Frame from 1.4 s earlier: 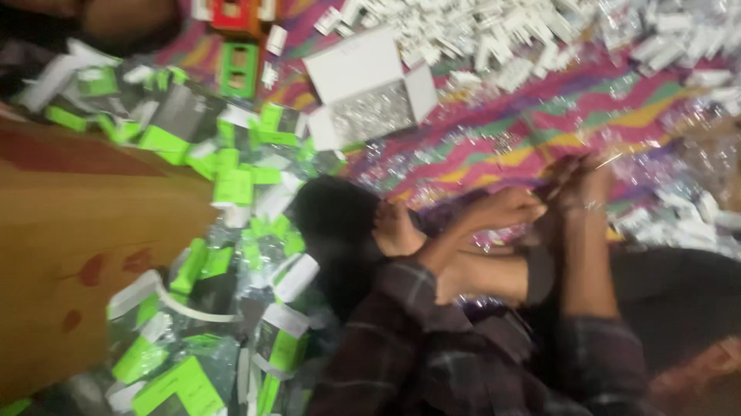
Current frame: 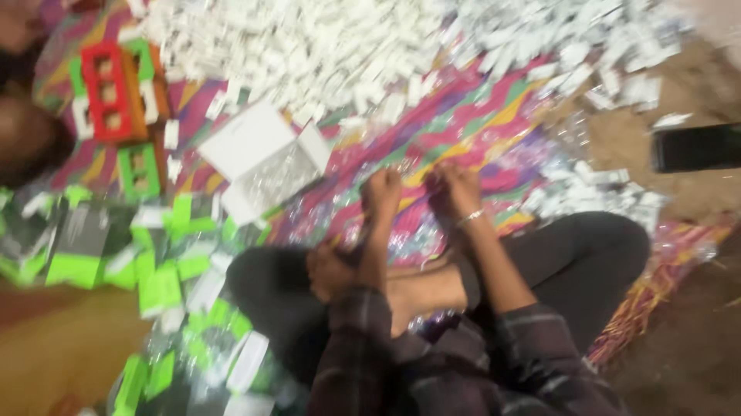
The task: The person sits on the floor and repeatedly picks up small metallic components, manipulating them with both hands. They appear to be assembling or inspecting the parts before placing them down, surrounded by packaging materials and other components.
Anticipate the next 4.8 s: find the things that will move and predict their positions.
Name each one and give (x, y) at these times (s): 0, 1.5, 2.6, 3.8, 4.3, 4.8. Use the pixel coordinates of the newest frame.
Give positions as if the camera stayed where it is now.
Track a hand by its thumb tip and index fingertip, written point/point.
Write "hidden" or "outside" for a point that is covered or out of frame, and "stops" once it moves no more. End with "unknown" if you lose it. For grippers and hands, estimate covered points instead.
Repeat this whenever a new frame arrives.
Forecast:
small clear screw packet: hidden hidden (344, 153) (415, 183) stops
left hand: (395, 170)/(395, 181) (347, 148)/(331, 134) (350, 146)/(349, 151) (410, 170)/(413, 171) (411, 165)/(419, 167) (412, 188)/(419, 177)
right hand: (443, 161)/(442, 170) (394, 238)/(385, 218) (418, 174)/(416, 171) (426, 179)/(427, 167) (425, 187)/(422, 178) (427, 183)/(424, 178)

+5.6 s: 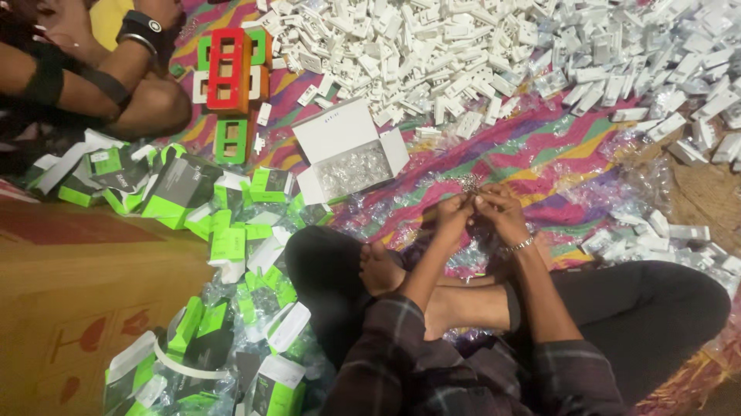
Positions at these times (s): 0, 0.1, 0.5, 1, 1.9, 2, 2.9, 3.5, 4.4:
thin metal blade tool: (478, 195) (482, 195) (501, 189) (538, 177) (517, 182) (517, 185) (501, 186) (493, 188) (488, 189)
small clear screw packet: (472, 198) (476, 198) (491, 201) (490, 194) (460, 189) (454, 191) (457, 188) (459, 189) (464, 188)
left hand: (480, 194)/(483, 196) (484, 192)/(485, 200) (494, 199)/(492, 204) (493, 203)/(490, 202) (459, 186)/(456, 183) (455, 183)/(456, 170) (460, 182)/(457, 180) (461, 180)/(462, 177) (461, 181)/(460, 172)
right hand: (478, 199)/(475, 194) (482, 196)/(478, 196) (496, 188)/(489, 198) (539, 175)/(532, 186) (510, 186)/(507, 196) (510, 189)/(508, 201) (495, 186)/(495, 194) (487, 189)/(487, 188) (481, 194)/(482, 188)

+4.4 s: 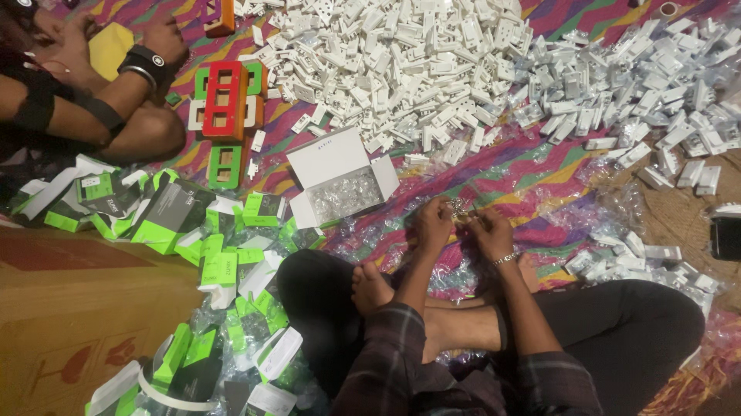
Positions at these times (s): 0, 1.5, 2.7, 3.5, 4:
small clear screw packet: (452, 211) (465, 210) stops
left hand: (449, 205)/(448, 197) (465, 207)/(466, 199) (464, 205)/(468, 205) (459, 207)/(458, 201) (465, 210)/(464, 203)

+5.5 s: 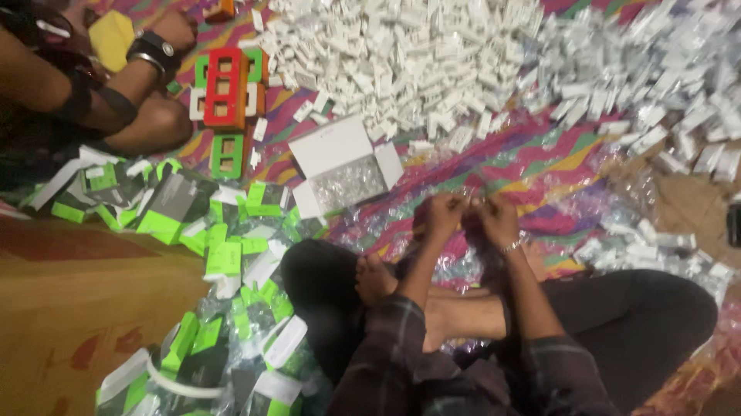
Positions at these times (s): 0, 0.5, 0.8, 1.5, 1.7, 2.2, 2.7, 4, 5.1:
thin metal blade tool: (484, 196) (488, 194) (475, 200) (470, 206) (470, 206) (479, 203) (475, 206) (488, 195) (515, 194)
small clear screw packet: (470, 201) (457, 200) (458, 204) (459, 209) (461, 207) (466, 208) (462, 210) (458, 211) (441, 204)
left hand: (469, 198)/(466, 196) (452, 193)/(452, 191) (455, 193)/(457, 201) (459, 195)/(463, 199) (462, 194)/(466, 200) (465, 199)/(470, 205) (463, 197)/(467, 200) (462, 214)/(460, 211) (449, 191)/(452, 194)
right hand: (478, 199)/(480, 198) (480, 202)/(479, 195) (464, 205)/(464, 206) (467, 215)/(468, 216) (466, 216)/(468, 215) (471, 209)/(473, 211) (470, 210)/(470, 211) (484, 196)/(483, 191) (516, 183)/(510, 194)

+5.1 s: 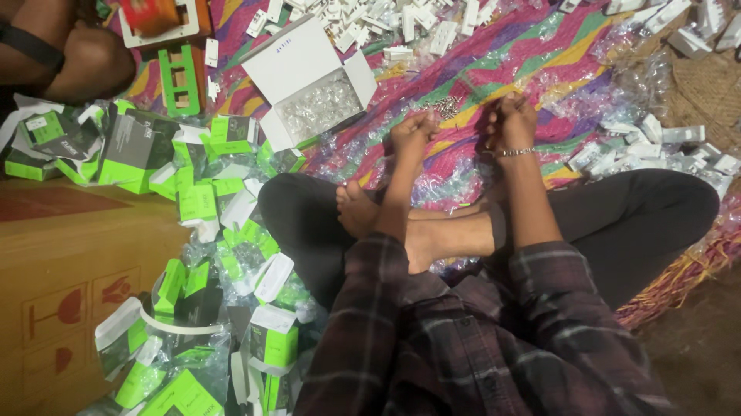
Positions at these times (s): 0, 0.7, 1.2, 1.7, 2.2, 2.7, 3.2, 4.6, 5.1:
thin metal blade tool: (509, 102) (475, 143) (453, 170) (445, 154) (478, 101) (493, 111) (479, 113) (477, 109) (492, 111)
small clear screw packet: hidden hidden hidden hidden (432, 90) (463, 125) (450, 125) (459, 125) (470, 131)
left hand: (437, 105)/(441, 108) (305, 161)/(288, 145) (336, 102)/(334, 92) (322, 95)/(320, 94) (430, 94)/(429, 83) (470, 119)/(470, 113) (452, 118)/(456, 116) (461, 123)/(458, 110) (470, 134)/(472, 138)
right hand: (511, 89)/(505, 101) (372, 184)/(363, 172) (450, 177)/(449, 166) (444, 163)/(445, 153) (464, 120)/(460, 114) (470, 130)/(480, 128) (470, 129)/(473, 114) (463, 129)/(461, 122) (473, 120)/(472, 130)

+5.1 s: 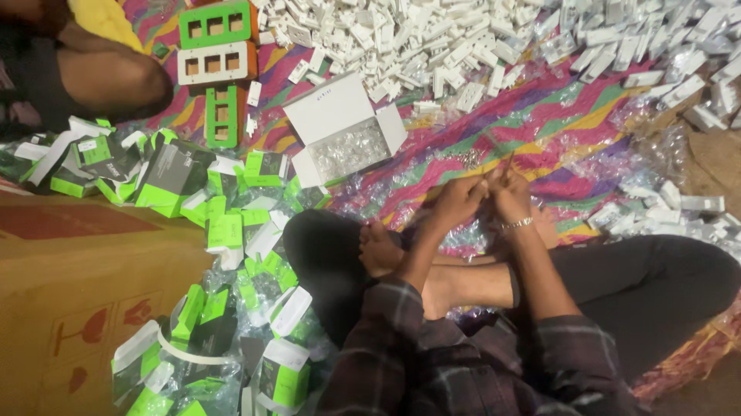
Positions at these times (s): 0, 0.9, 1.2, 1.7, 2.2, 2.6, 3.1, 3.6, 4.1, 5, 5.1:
thin metal blade tool: (509, 163) (540, 161) (485, 194) (483, 171) (499, 166) (499, 168) (493, 169) (478, 180) (486, 167) (540, 153) (533, 154)
small clear screw packet: (487, 180) (463, 171) (474, 214) hidden hidden hidden hidden hidden hidden hidden hidden
small clear screw packet: hidden hidden hidden hidden (477, 179) (479, 178) (472, 170) (474, 175) (475, 176) (473, 173) (466, 167)
left hand: (488, 184)/(490, 187) (466, 175)/(467, 167) (482, 238)/(469, 223) (363, 134)/(360, 135) (477, 184)/(471, 182) (475, 177)/(479, 176) (471, 165)/(475, 161) (470, 169)/(473, 164) (479, 178)/(477, 170) (478, 176)/(476, 175) (470, 167)/(466, 170)
right hand: (491, 170)/(489, 179) (536, 158)/(530, 168) (490, 192)/(492, 196) (480, 182)/(479, 182) (483, 176)/(481, 176) (480, 180)/(481, 180) (494, 174)/(489, 168) (480, 187)/(477, 190) (483, 180)/(474, 169) (527, 151)/(516, 162) (519, 155)/(510, 165)

